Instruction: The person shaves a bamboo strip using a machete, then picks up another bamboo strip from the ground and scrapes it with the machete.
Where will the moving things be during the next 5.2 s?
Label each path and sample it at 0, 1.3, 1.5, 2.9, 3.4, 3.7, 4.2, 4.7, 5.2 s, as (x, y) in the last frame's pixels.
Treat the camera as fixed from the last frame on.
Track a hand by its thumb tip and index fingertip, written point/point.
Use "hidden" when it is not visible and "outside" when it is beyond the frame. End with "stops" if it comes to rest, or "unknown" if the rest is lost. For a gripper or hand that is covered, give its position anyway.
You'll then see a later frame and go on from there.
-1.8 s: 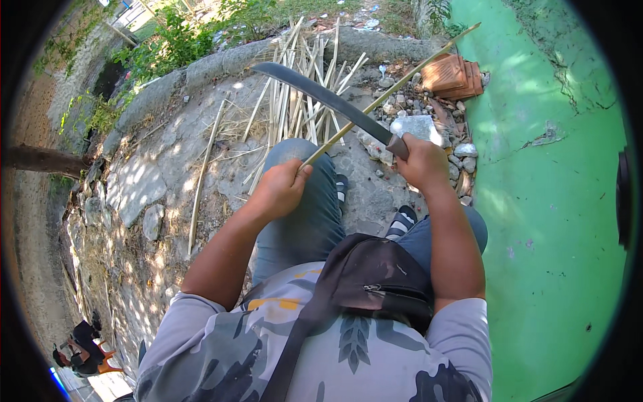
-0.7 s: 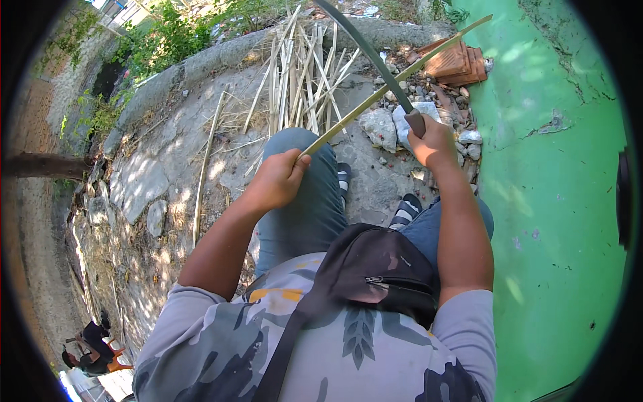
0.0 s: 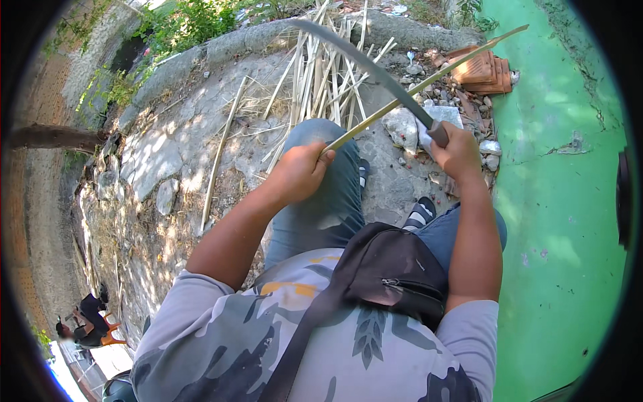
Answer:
machete: (380, 74) (369, 90) (423, 57) (432, 67) (393, 93) (412, 75) (449, 59) (382, 86) (365, 90)
long bamboo strip: (412, 92) (414, 89) (419, 87) (405, 104) (402, 106) (412, 102) (424, 103) (380, 80) (395, 70)
left hand: (331, 153)/(324, 161) (328, 151)/(320, 160) (328, 151)/(321, 161) (276, 182)/(271, 189) (281, 186)/(277, 192) (287, 187)/(283, 194) (286, 188)/(285, 192) (287, 168)/(286, 178) (313, 151)/(314, 165)
right hand: (430, 144)/(432, 134) (428, 145)/(434, 138) (443, 135)/(448, 130) (453, 136)/(456, 133) (432, 141)/(445, 137) (450, 136)/(445, 145) (492, 139)/(466, 155) (438, 148)/(446, 139) (435, 138)/(443, 134)

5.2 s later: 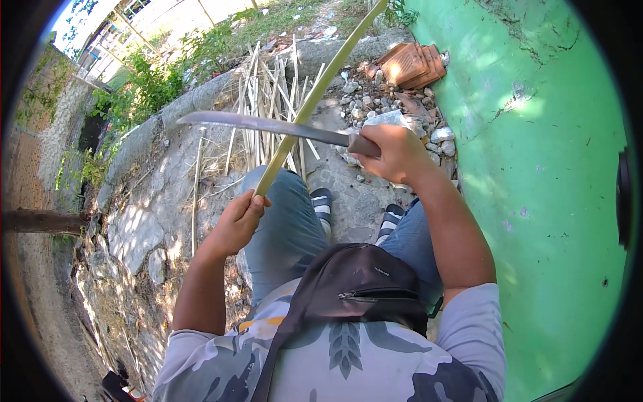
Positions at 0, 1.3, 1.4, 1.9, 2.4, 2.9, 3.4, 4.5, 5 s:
machete: (288, 129) (288, 136) (285, 137) (290, 135) (296, 132) (284, 136) (307, 120) (301, 125) (297, 123)
long bamboo strip: (311, 100) (356, 104) (351, 104) (349, 106) (339, 114) (327, 114) (329, 120) (327, 130) (326, 129)
left hand: (260, 197)/(266, 208) (331, 189)/(310, 181) (330, 189)/(309, 181) (324, 195)/(305, 187) (310, 203)/(295, 194) (283, 217)/(266, 211) (260, 225)/(249, 240) (258, 230)/(247, 240) (257, 231)/(245, 243)
right hand: (364, 150)/(371, 143) (362, 163)/(363, 156) (360, 164)/(360, 157) (361, 163)/(360, 154) (362, 161)/(361, 152) (360, 161)/(360, 151) (370, 160)/(370, 153) (360, 162)/(358, 156) (358, 163)/(356, 156)

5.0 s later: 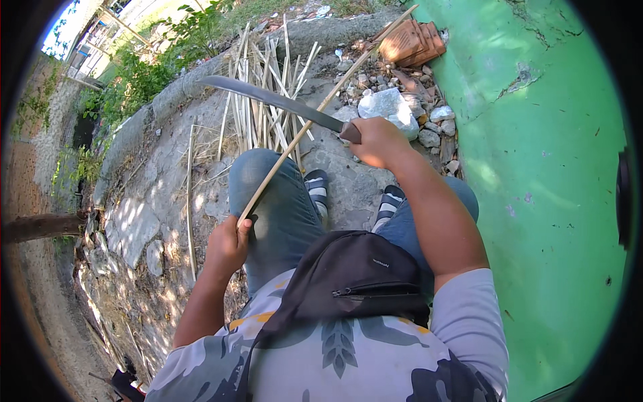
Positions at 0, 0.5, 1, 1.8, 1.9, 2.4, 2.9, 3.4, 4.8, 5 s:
machete: (287, 104) (273, 119) (271, 126) (294, 113) (276, 136) (278, 123) (306, 92) (326, 65) (353, 56) (336, 65)
right hand: (354, 145)/(352, 137) (348, 148)/(349, 140) (353, 146)/(352, 138) (364, 142)/(364, 134) (356, 149)/(357, 141) (356, 142)/(356, 135) (374, 129)/(376, 125) (381, 120)/(383, 115) (389, 118)/(392, 116) (386, 115)/(390, 112)

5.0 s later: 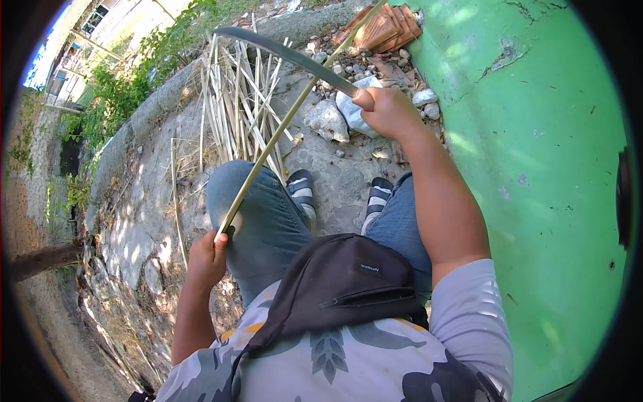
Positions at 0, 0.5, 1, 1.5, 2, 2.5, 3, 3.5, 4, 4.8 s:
machete: (303, 61) (290, 74) (295, 70) (306, 57) (326, 47) (352, 36) (357, 28) (376, 26) (357, 26) (307, 51)
long bamboo strip: (292, 111) (296, 110) (301, 110) (303, 105) (309, 111) (313, 111) (313, 105) (313, 109) (309, 105) (301, 105)
right hand: (362, 108)/(367, 104) (367, 106)/(370, 102) (370, 99)/(375, 98) (380, 96)/(382, 91) (392, 98)/(393, 88) (394, 98)/(397, 89) (391, 97)/(394, 88) (402, 96)/(399, 85) (390, 97)/(391, 90) (369, 101)/(370, 94)

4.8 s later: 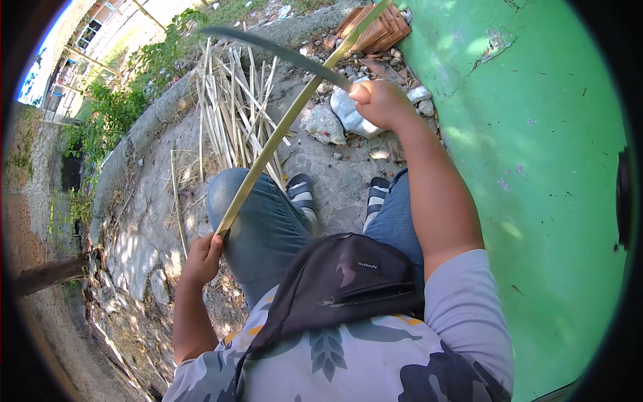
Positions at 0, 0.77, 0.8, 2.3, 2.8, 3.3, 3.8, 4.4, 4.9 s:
machete: (295, 58) (274, 93) (272, 93) (290, 71) (307, 56) (313, 38) (253, 127) (259, 123) (271, 98)
long bamboo strip: (293, 112) (288, 116) (285, 118) (284, 125) (285, 128) (279, 123) (292, 131) stops
left hand: (219, 235)/(220, 250) (214, 235)/(220, 262) (213, 238)/(219, 265) (223, 261)/(233, 284) (222, 259)/(233, 284) (229, 265)/(228, 273) (243, 270)/(238, 272) stops
right hand: (359, 103)/(360, 97) (350, 115)/(351, 110) (351, 114)/(354, 109) (354, 112)/(351, 103) (360, 104)/(362, 96) (356, 98)/(364, 90) (337, 131)/(336, 121) (338, 133)/(340, 126) (344, 129)/(346, 122)

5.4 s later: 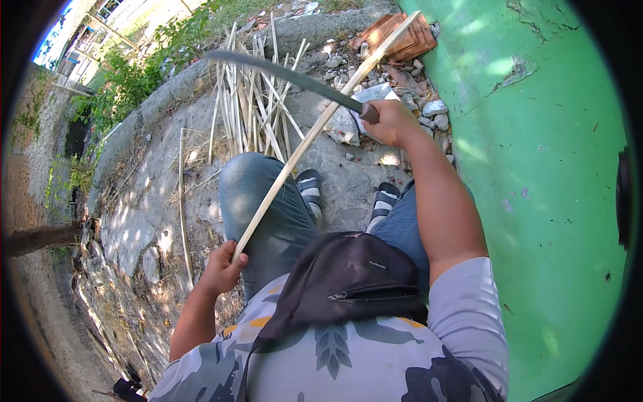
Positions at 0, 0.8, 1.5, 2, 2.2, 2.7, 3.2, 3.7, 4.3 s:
machete: (301, 80) (311, 48) (309, 68) (324, 54) (277, 103) (277, 108) (274, 116) (269, 130) (302, 65)
long bamboo strip: (315, 129) (318, 114) (304, 106) (299, 118) (299, 118) (295, 126) (297, 125) (291, 134) (293, 128)
right hand: (365, 129)/(368, 121) (367, 112)/(379, 103) (373, 102)/(382, 98) (367, 111)/(373, 106) (354, 120)/(359, 115) (355, 125)/(361, 118) (353, 131)/(359, 125) (347, 137)/(352, 129) (357, 122)/(358, 115)

